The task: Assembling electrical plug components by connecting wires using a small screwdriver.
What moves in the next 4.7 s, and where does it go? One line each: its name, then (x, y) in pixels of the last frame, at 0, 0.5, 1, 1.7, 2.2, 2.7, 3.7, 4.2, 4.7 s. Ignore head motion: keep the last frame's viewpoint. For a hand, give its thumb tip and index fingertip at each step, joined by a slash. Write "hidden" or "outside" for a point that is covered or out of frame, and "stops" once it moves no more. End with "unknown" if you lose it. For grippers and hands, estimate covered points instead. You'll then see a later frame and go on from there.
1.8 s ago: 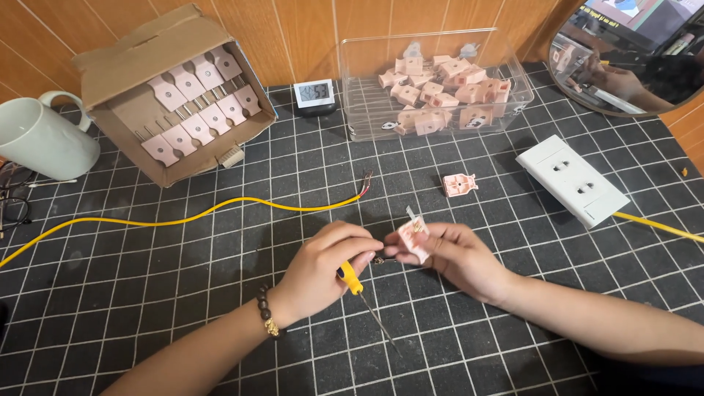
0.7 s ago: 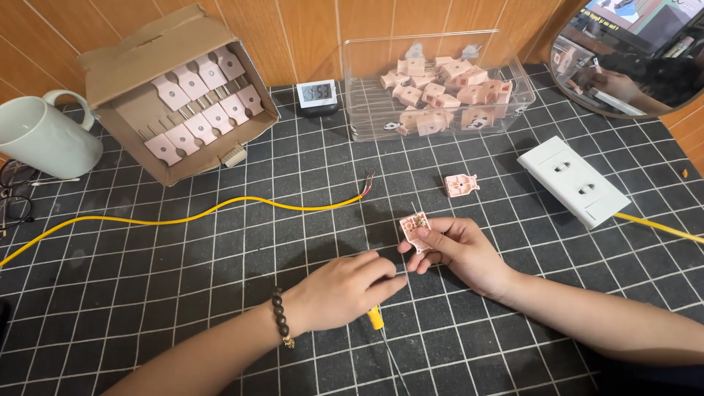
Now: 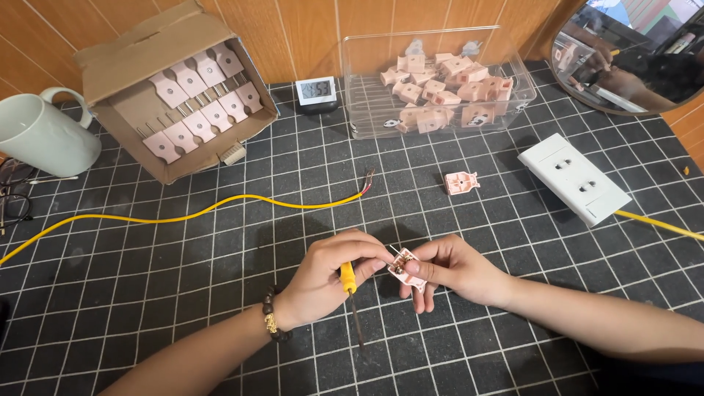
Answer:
yellow and blue screwdriver: (351, 291) (361, 301) (367, 211) (370, 229) (376, 233) (375, 238) (379, 224) (361, 216) (361, 218)
pink plug body with prongs: (408, 268) (411, 282) (436, 209) (435, 210) (434, 212) (432, 215) (448, 199) (422, 213) (425, 251)
pink plug cover: (461, 183) (461, 183) (461, 183) (461, 183) (461, 183) (461, 183) (461, 183) (454, 185) (392, 264)
small metal plug prong: (394, 262) (395, 273) (428, 195) (427, 194) (424, 198) (423, 200) (439, 182) hidden hidden
left hand: (383, 259)/(395, 258) (385, 264)/(396, 264) (351, 222)/(356, 206) (362, 239)/(369, 225) (373, 252)/(377, 235) (371, 252)/(372, 234) (364, 245)/(376, 238) (352, 237)/(362, 228) (384, 281)/(392, 261)
right hand: (406, 268)/(398, 286) (403, 285)/(400, 299) (430, 207)/(421, 209) (428, 209)/(420, 211) (428, 219)/(420, 212) (426, 220)/(422, 229) (439, 197)/(431, 196) (423, 225)/(425, 185) (421, 258)/(404, 253)

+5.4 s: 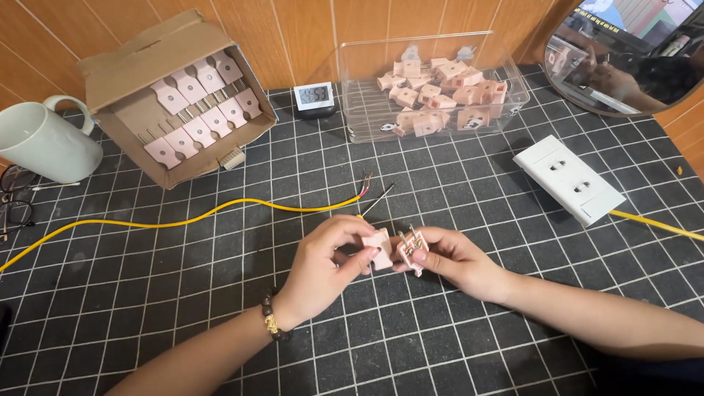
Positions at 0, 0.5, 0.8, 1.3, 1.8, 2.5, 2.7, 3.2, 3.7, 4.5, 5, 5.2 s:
yellow and blue screwdriver: (361, 217) (361, 217) (361, 217) (361, 217) (361, 217) (361, 217) (361, 217) (361, 217) (361, 217) (351, 199) (366, 229) (367, 230)
pink plug body with prongs: (412, 250) (412, 244) (417, 234) (401, 256) (406, 249) (429, 217) (416, 228) (395, 255) (393, 258) (434, 196) (431, 200) (430, 202)
pink plug cover: (378, 249) (389, 253) (384, 243) (395, 256) (402, 249) (428, 219) (415, 230) (394, 258) (391, 262) (432, 199) (429, 202) (428, 204)
left hand: (375, 252)/(374, 234) (392, 271)/(391, 242) (381, 261)/(382, 236) (392, 272)/(394, 253) (391, 266)/(400, 251) (372, 261)/(369, 260) (382, 262)/(376, 262) (390, 270)/(389, 267) (390, 273)/(383, 232) (336, 212)/(340, 195) (356, 244)/(359, 228) (356, 242)/(361, 229)
right hand: (411, 252)/(391, 249) (410, 250)/(391, 246) (416, 235)/(400, 224) (419, 249)/(390, 242) (401, 272)/(385, 243) (429, 218)/(411, 217) (415, 235)/(400, 225) (399, 280)/(386, 251) (400, 285)/(387, 253) (425, 215)/(426, 190) (429, 220)/(422, 196) (427, 223)/(423, 196)

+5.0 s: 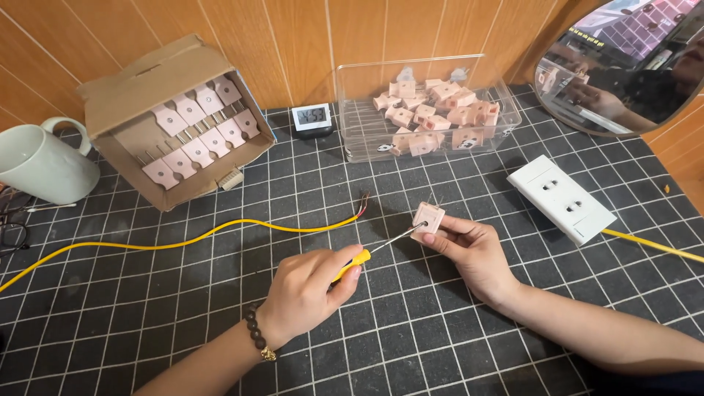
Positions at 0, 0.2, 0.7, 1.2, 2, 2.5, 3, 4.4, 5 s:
yellow and blue screwdriver: (366, 254) (367, 255) (370, 258) (361, 255) (368, 257) (364, 261) (369, 259) (367, 258) (359, 240)
pink plug body with prongs: (429, 220) (428, 222) (425, 227) (423, 229) (420, 230) (420, 231) (418, 232) (420, 229) (435, 209)
pink plug cover: (427, 222) (426, 224) (419, 230) (418, 231) (415, 232) (414, 232) (412, 233) (414, 230) (431, 210)
left hand: (355, 267)/(359, 251) (356, 265)/(361, 252) (366, 271)/(367, 254) (358, 267)/(354, 241) (368, 277)/(365, 261) (363, 272)/(357, 250) (371, 279)/(366, 268) (362, 270)/(370, 261) (355, 257)/(358, 236)
right hand: (427, 240)/(420, 216) (425, 243)/(420, 216) (421, 249)/(418, 226) (419, 250)/(417, 229) (419, 248)/(414, 229) (419, 248)/(411, 232) (418, 249)/(411, 235) (418, 248)/(413, 232) (436, 229)/(430, 208)

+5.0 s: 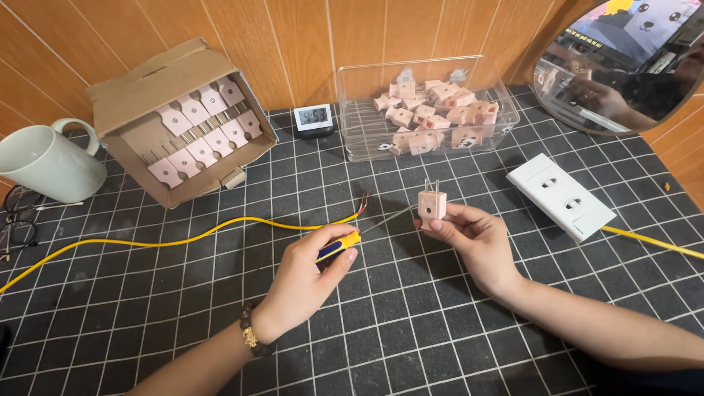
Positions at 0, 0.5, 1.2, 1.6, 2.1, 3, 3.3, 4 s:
yellow and blue screwdriver: (357, 236) (365, 246) (370, 255) (370, 253) (367, 254) (373, 264) stops
pink plug cover: (429, 208) (432, 208) (428, 214) (424, 216) stops
left hand: (354, 253)/(357, 233) (356, 256)/(367, 253) (364, 266)/(370, 262) (365, 270)/(368, 249) (362, 260)/(381, 256) (373, 278)/(374, 256) stops
right hand: (434, 226)/(429, 205) (438, 225)/(429, 206) (434, 232)/(426, 211) (429, 237)/(431, 213) (432, 243)/(433, 219) (427, 242)/(429, 214) (427, 240)/(429, 221) (426, 241)/(428, 224)

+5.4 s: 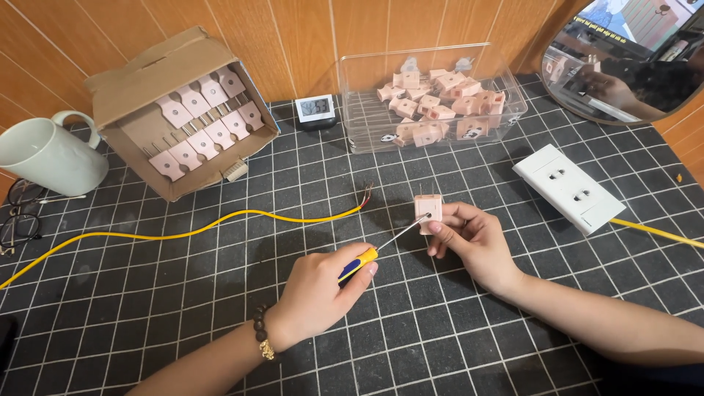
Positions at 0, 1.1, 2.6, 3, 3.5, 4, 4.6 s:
yellow and blue screwdriver: (375, 253) (372, 255) (367, 260) (365, 271) (367, 268) (365, 265) (367, 259)
pink plug body with prongs: (429, 210) (431, 216) (427, 226) (427, 228) (425, 229) (420, 229) (419, 229)
pink plug cover: (428, 213) (427, 219) (422, 230) (423, 231) (420, 232) (415, 231) (414, 231)
left hand: (373, 267)/(374, 253) (371, 268)/(375, 248) (372, 266)/(373, 262) (370, 262)/(385, 282) (372, 267)/(381, 283) (371, 267)/(383, 279) (370, 268)/(371, 268)
right hand: (433, 225)/(427, 221) (431, 238)/(433, 219) (427, 249)/(429, 218) (430, 251)/(432, 218) (431, 252)/(430, 219) (426, 251)/(421, 224) (423, 249)/(417, 223)

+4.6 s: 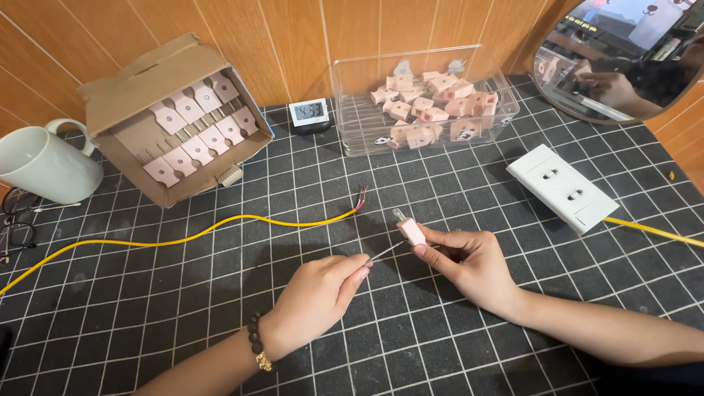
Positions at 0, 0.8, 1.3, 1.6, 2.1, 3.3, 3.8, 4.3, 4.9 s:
yellow and blue screwdriver: (362, 264) (363, 263) (359, 266) (362, 260) (361, 266) (348, 252) stops
pink plug body with prongs: (414, 232) (411, 233) (419, 222) (425, 216) (418, 229) (388, 294) (270, 196) hidden hidden
pink plug cover: (409, 234) (406, 236) (414, 225) (421, 220) (413, 232) (388, 297) (269, 200) hidden hidden
left hand: (365, 272)/(366, 273) (343, 278)/(367, 255) (368, 272)/(381, 252) (358, 275)/(383, 249) (364, 272)/(380, 263) (384, 295)/(392, 278) (264, 200)/(278, 188) (148, 137)/(153, 132) (164, 149)/(165, 145)
right hand: (418, 252)/(412, 226) (415, 248)/(407, 237) (426, 245)/(423, 216) (431, 240)/(432, 212) (425, 253)/(422, 226) (409, 306)/(394, 276) (400, 304)/(391, 242) (402, 304)/(386, 252) (402, 303)/(385, 255)

